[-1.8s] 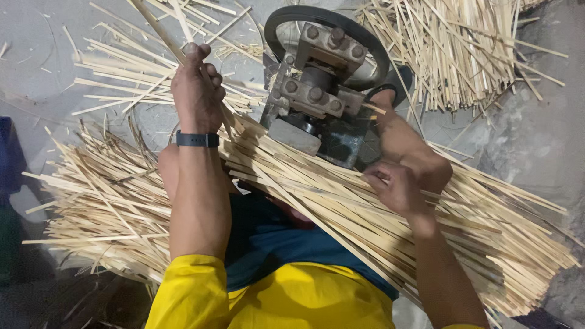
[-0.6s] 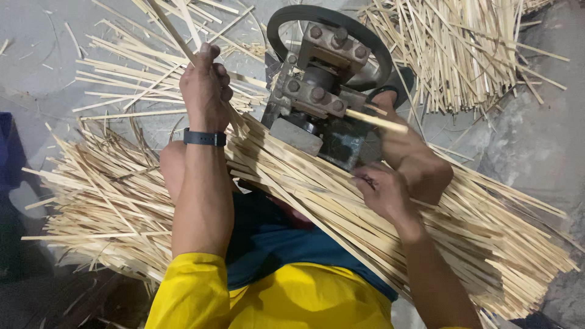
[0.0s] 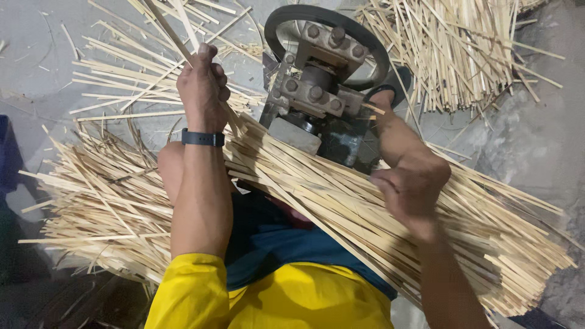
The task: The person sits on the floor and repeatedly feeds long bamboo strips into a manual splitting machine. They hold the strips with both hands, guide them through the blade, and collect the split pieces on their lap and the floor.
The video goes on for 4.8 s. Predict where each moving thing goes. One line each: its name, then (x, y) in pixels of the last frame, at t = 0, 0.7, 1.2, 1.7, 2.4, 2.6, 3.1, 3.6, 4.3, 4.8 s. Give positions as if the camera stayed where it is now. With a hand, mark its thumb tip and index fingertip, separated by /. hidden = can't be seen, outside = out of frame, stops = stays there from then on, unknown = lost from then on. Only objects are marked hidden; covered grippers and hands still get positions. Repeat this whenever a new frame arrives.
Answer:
handful of split bamboo strips: (192, 62) (201, 63) (210, 59) (195, 60) (198, 62) (204, 63) (200, 61) (206, 63) (200, 64) (207, 62)
long bamboo strip: (402, 186) (362, 124) hidden hidden hidden hidden hidden hidden hidden hidden
long bamboo strip: hidden hidden (403, 191) (440, 171) (438, 153) (355, 112) hidden hidden hidden hidden
long bamboo strip: hidden hidden hidden hidden hidden hidden (443, 157) (372, 130) hidden hidden
long bamboo strip: hidden hidden hidden hidden hidden hidden hidden hidden (440, 178) (416, 151)
left hand: (203, 45)/(213, 53) (218, 41)/(225, 55) (223, 41)/(235, 46) (206, 42)/(219, 48) (212, 43)/(218, 56) (216, 46)/(225, 56) (214, 45)/(222, 55) (224, 44)/(227, 55) (214, 44)/(222, 59) (227, 43)/(230, 51)
right hand: (375, 177)/(378, 179) (371, 127)/(372, 123) (349, 175)/(353, 171) (459, 175)/(462, 170) (359, 158)/(367, 150) (348, 173)/(353, 168) (444, 155)/(443, 157) (384, 136)/(385, 133) (455, 184)/(458, 176) (420, 151)/(420, 150)

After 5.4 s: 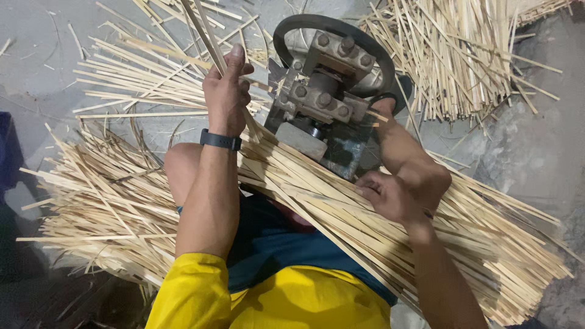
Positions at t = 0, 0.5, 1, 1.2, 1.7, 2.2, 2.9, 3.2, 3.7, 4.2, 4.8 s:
long bamboo strip: (402, 201) (415, 195) (449, 170) (421, 162) (261, 79) hidden hidden hidden hidden hidden hidden
long bamboo strip: hidden hidden hidden hidden (401, 191) (466, 175) (357, 125) hidden hidden hidden hidden
long bamboo strip: hidden hidden hidden hidden hidden hidden hidden (412, 191) (385, 138) hidden hidden
long bamboo strip: hidden hidden hidden hidden hidden hidden hidden hidden hidden (410, 190) (453, 164)
right hand: (356, 191)/(356, 186) (390, 179)/(392, 184) (461, 172)/(462, 176) (398, 151)/(406, 146) (364, 178)/(366, 176) (463, 176)/(469, 176) (349, 186)/(356, 179) (381, 175)/(380, 180) (370, 137)/(370, 132) (372, 175)/(376, 174) (463, 164)/(467, 174)

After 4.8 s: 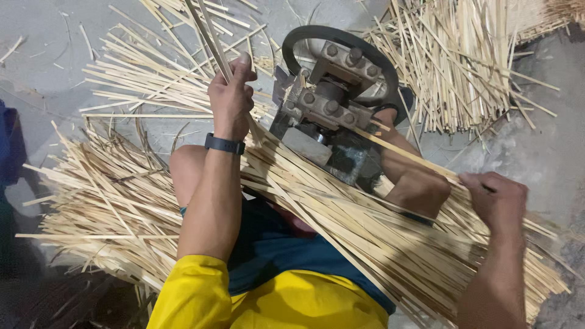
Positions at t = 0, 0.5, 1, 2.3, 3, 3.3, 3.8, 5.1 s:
handful of split bamboo strips: (226, 73) (235, 70) (226, 69) (229, 70) (195, 67) (192, 64) (224, 67) (210, 66)
long bamboo strip: (452, 175) (290, 97) (209, 56) hidden hidden hidden hidden hidden
long bamboo strip: hidden hidden (408, 202) (288, 96) (155, 43) hidden hidden hidden
brownish bamboo strip: hidden hidden hidden hidden (426, 196) (457, 182) (359, 127) hidden
left hand: (244, 58)/(248, 64) (250, 55)/(256, 66) (235, 54)/(250, 58) (245, 54)/(249, 61) (192, 51)/(215, 54) (183, 45)/(210, 52) (242, 54)/(247, 60) (223, 48)/(234, 70)
right hand: (462, 175)/(466, 185) (405, 154)/(407, 155) (373, 192)/(376, 191) (397, 156)/(399, 150) (422, 195)/(425, 188) (466, 186)/(467, 183) (435, 166)/(443, 157) (390, 153)/(396, 146)

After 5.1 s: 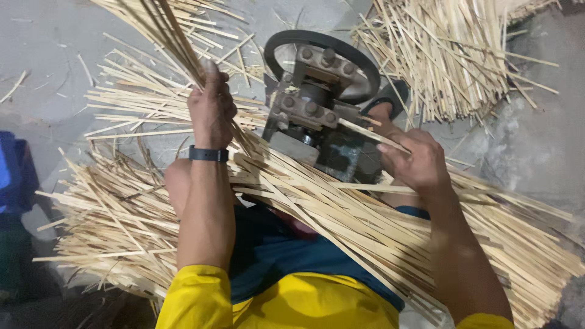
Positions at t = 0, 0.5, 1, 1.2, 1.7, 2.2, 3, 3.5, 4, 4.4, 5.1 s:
handful of split bamboo strips: (199, 80) (222, 79) (213, 75) (203, 75) (183, 78) (180, 77) (179, 76) (204, 89) (182, 82) (144, 83) (290, 116)
long bamboo strip: (398, 146) (365, 133) (230, 77) (202, 65) hidden hidden hidden hidden hidden hidden hidden
long bamboo strip: hidden hidden hidden hidden (424, 193) (452, 182) (451, 172) (273, 100) (156, 63) hidden hidden
left hand: (209, 63)/(223, 82) (247, 69)/(248, 71) (230, 64)/(244, 66) (215, 62)/(232, 59) (182, 64)/(202, 75) (189, 69)/(195, 88) (181, 66)/(206, 80) (242, 70)/(224, 79) (198, 62)/(213, 78) (156, 52)/(164, 66) (307, 166)/(306, 160)
right hand: (384, 147)/(390, 140) (367, 140)/(370, 125) (389, 156)/(393, 150) (376, 183)/(377, 181) (403, 197)/(410, 190) (483, 206)/(481, 190) (453, 171)/(458, 170) (407, 160)/(408, 162) (383, 182)/(388, 178) (381, 185)/(383, 182) (339, 119)/(332, 107)

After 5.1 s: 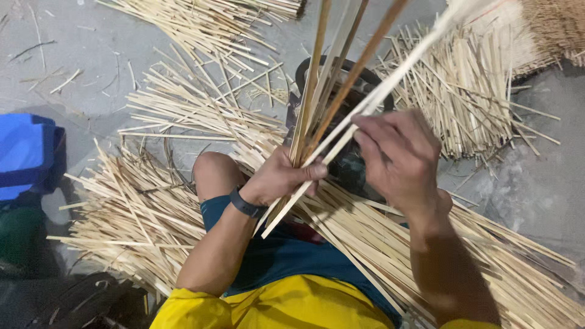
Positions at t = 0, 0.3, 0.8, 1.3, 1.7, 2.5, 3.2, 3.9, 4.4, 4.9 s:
handful of split bamboo strips: (315, 123) (314, 125) (250, 121) (199, 76) (218, 84) (226, 92) (236, 95) (234, 94) (236, 95) (238, 99)
long bamboo strip: (366, 108) (371, 122) (536, 87) (442, 179) (398, 163) hidden hidden hidden hidden hidden
long bamboo strip: hidden hidden hidden hidden hidden (431, 206) (439, 185) hidden hidden hidden
long bamboo strip: hidden hidden hidden hidden hidden hidden hidden (428, 207) (458, 190) (365, 146)
left hand: (324, 171)/(322, 167) (323, 188)/(324, 179) (260, 145)/(263, 140) (206, 63)/(217, 74) (231, 74)/(230, 94) (242, 79)/(237, 97) (257, 84)/(257, 99) (236, 88)/(252, 91) (248, 82)/(258, 91) (255, 83)/(255, 102)
right hand: (358, 128)/(354, 117) (345, 147)/(346, 136) (557, 111)/(548, 111) (417, 170)/(412, 166) (404, 162)/(407, 164) (417, 216)/(419, 209) (400, 174)/(402, 167) (388, 201)/(393, 199) (401, 177)/(404, 168) (366, 199)/(368, 196)

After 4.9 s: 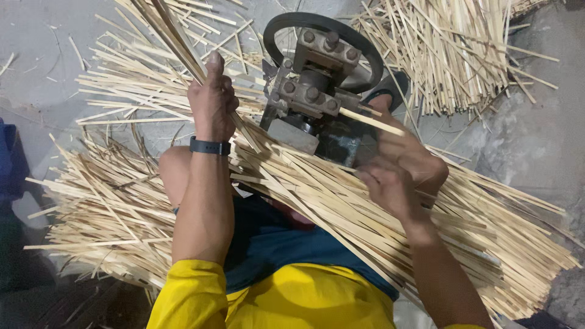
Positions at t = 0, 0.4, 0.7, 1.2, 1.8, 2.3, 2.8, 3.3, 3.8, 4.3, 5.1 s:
long bamboo strip: (402, 185) (455, 159) (412, 145) hidden hidden hidden hidden hidden hidden hidden hidden
long bamboo strip: hidden hidden hidden (410, 179) (410, 141) hidden hidden hidden hidden hidden hidden
long bamboo strip: hidden hidden hidden hidden hidden (402, 188) (444, 173) (453, 159) (342, 118) (195, 43) hidden
long bamboo strip: hidden hidden hidden hidden hidden hidden hidden hidden hidden (430, 182) (434, 149)
left hand: (216, 54)/(220, 77) (218, 55)/(223, 71) (224, 55)/(224, 69) (221, 56)/(226, 68) (225, 55)/(228, 67) (221, 52)/(230, 65) (218, 52)/(225, 66) (216, 57)/(223, 72) (218, 54)/(224, 70) (218, 52)/(233, 60) (212, 48)/(223, 70)
right hand: (356, 173)/(358, 169) (429, 142)/(432, 146) (364, 139)/(367, 128) (380, 169)/(383, 167) (350, 146)/(352, 132) (366, 176)/(366, 170) (437, 164)/(437, 168) (465, 156)/(466, 161) (369, 157)/(372, 149) (414, 177)/(416, 174) (437, 145)/(434, 147)

